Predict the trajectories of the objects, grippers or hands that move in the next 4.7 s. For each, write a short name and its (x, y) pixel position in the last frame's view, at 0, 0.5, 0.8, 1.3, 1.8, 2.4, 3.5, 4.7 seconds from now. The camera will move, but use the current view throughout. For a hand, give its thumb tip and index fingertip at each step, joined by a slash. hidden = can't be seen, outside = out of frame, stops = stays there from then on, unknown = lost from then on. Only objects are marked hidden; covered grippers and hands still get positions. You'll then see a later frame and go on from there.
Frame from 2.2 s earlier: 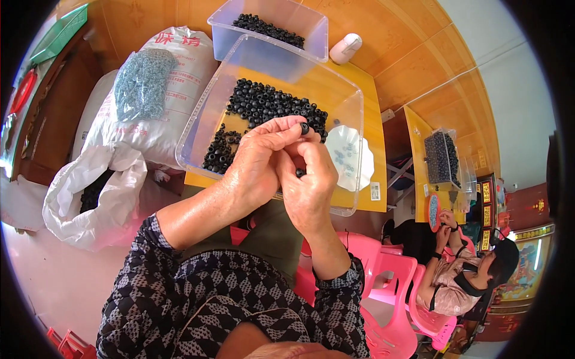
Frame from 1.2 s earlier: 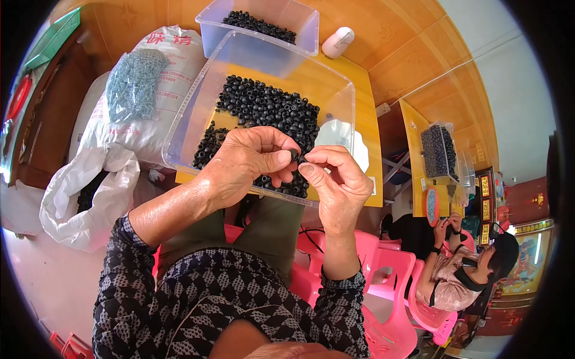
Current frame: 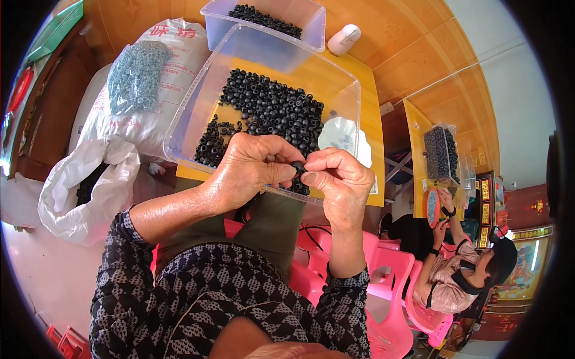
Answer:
black plastic bead: (298, 167) (298, 167) (297, 165) (298, 170) (296, 171) (280, 144) hidden hidden
left hand: (294, 170)/(299, 163) (292, 170)/(298, 163) (292, 169)/(299, 162) (291, 174)/(301, 166) (290, 176)/(300, 168) (277, 147)/(284, 139) (241, 111)/(242, 113) (304, 134)/(306, 134)
right hand: (300, 177)/(312, 166) (301, 173)/(309, 166) (302, 173)/(310, 162) (301, 176)/(307, 157) (298, 178)/(303, 158) (310, 161)/(308, 154) (371, 182)/(366, 182) (316, 162)/(324, 148)

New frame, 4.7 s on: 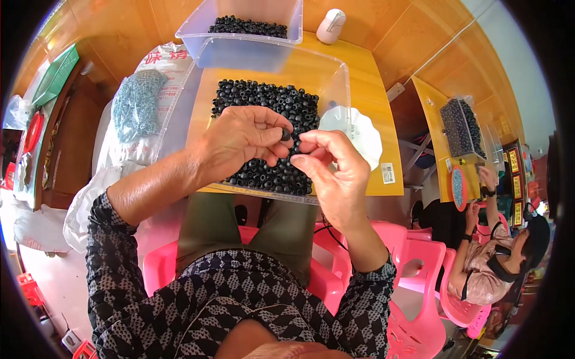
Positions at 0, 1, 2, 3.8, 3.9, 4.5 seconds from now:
black plastic bead: (285, 134) (284, 140) (285, 137) (293, 144) (294, 144) (294, 153)
left hand: (281, 131)/(288, 131) (272, 144)/(286, 133) (282, 133)/(288, 137) (291, 139)/(295, 143) (290, 140)/(295, 144) (292, 150)/(297, 151)
right hand: (300, 158)/(305, 142) (294, 151)/(300, 144) (365, 140)/(365, 132) (362, 142)/(364, 139) (354, 146)/(357, 141) (295, 158)/(306, 150)

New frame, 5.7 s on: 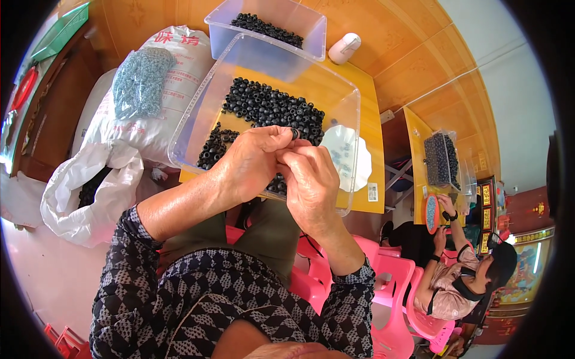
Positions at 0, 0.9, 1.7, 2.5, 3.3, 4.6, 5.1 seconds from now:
black plastic bead: (294, 134) (305, 153) (306, 161) (307, 174) (306, 177) hidden hidden
left hand: (286, 127)/(296, 138) (302, 149)/(306, 150) (304, 161)/(307, 159) (304, 172)/(307, 168) (304, 179)/(305, 175) (284, 50)/(289, 50) (249, 143)/(257, 138)
right hand: (288, 165)/(286, 155) (316, 162)/(324, 152) (313, 171)/(321, 164) (313, 180)/(320, 169) (308, 183)/(312, 162) (358, 179)/(356, 178) (360, 190)/(359, 188)

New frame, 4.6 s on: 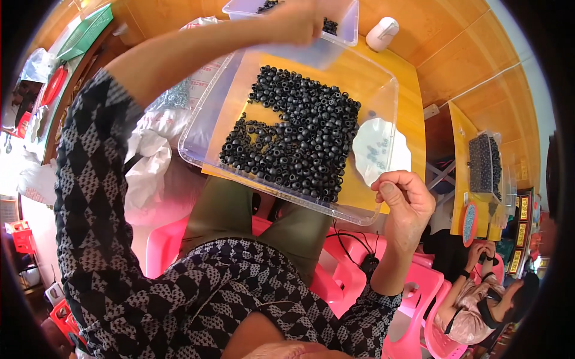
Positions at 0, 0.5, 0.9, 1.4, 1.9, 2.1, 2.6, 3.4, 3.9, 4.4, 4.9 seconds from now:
black plastic bead: hidden hidden (313, 140) (319, 146) (323, 154) (322, 156) (333, 147) stops
left hand: (312, 37)/(317, 37) (280, 134)/(288, 130) (312, 140)/(305, 142) (321, 138)/(324, 144) (319, 148)/(324, 147) (318, 152)/(322, 150) (333, 143)/(331, 146) stops
right hand: (388, 184)/(387, 182) (389, 196)/(389, 194) (383, 195)/(383, 192) (340, 178)/(342, 174) (336, 156)/(336, 153) (336, 164)/(340, 162) (398, 181)/(397, 176) (398, 171)/(395, 164) (387, 166)/(386, 161) (389, 165)/(390, 166) (400, 165)/(399, 163)

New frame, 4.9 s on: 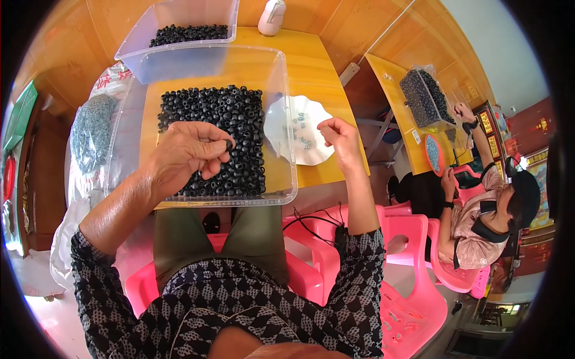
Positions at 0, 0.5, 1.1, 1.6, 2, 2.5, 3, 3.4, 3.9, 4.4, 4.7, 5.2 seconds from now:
black plastic bead: (228, 144) (234, 144) (232, 156) (191, 117) (178, 108) (174, 107) (172, 116) (178, 119) (194, 141) (192, 145) (194, 146) (196, 148)
small metal washer: hidden (277, 149) hidden hidden hidden hidden hidden hidden hidden (206, 149) (208, 146) (199, 146)
left hand: (225, 142)/(228, 145) (228, 142)/(235, 142) (227, 153)/(233, 151) (183, 115)/(194, 123) (171, 107)/(180, 115) (168, 104)/(176, 116) (170, 111)/(179, 116) (171, 115)/(178, 124) (186, 136)/(197, 143) (186, 141)/(196, 147) (187, 143)/(198, 145) (188, 146)/(197, 145)
right hand: (323, 131)/(320, 129) (282, 149)/(284, 140) (237, 163)/(241, 153) (218, 134)/(226, 130) (229, 149)/(223, 148) (186, 151)/(179, 148) (186, 158)/(174, 150) (207, 158)/(211, 151) (211, 163)/(216, 146) (212, 155)/(212, 144) (216, 148)/(215, 138) (204, 152)/(207, 140)

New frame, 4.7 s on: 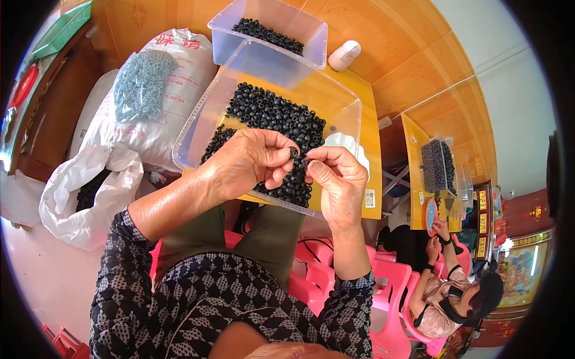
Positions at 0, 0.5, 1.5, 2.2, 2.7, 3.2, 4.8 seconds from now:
black plastic bead: (293, 153) (295, 155) (296, 159) (294, 167) (289, 157) (276, 128) hidden
left hand: (290, 148)/(293, 153) (292, 151)/(295, 152) (292, 158)/(293, 157) (291, 168)/(294, 167) (289, 160)/(289, 162) (273, 120)/(271, 122) (256, 160)/(266, 149)
right hand: (312, 163)/(314, 154) (306, 163)/(313, 154) (306, 160)/(312, 156) (295, 168)/(304, 153) (289, 158)/(297, 151) (343, 187)/(347, 179) (357, 168)/(353, 161)

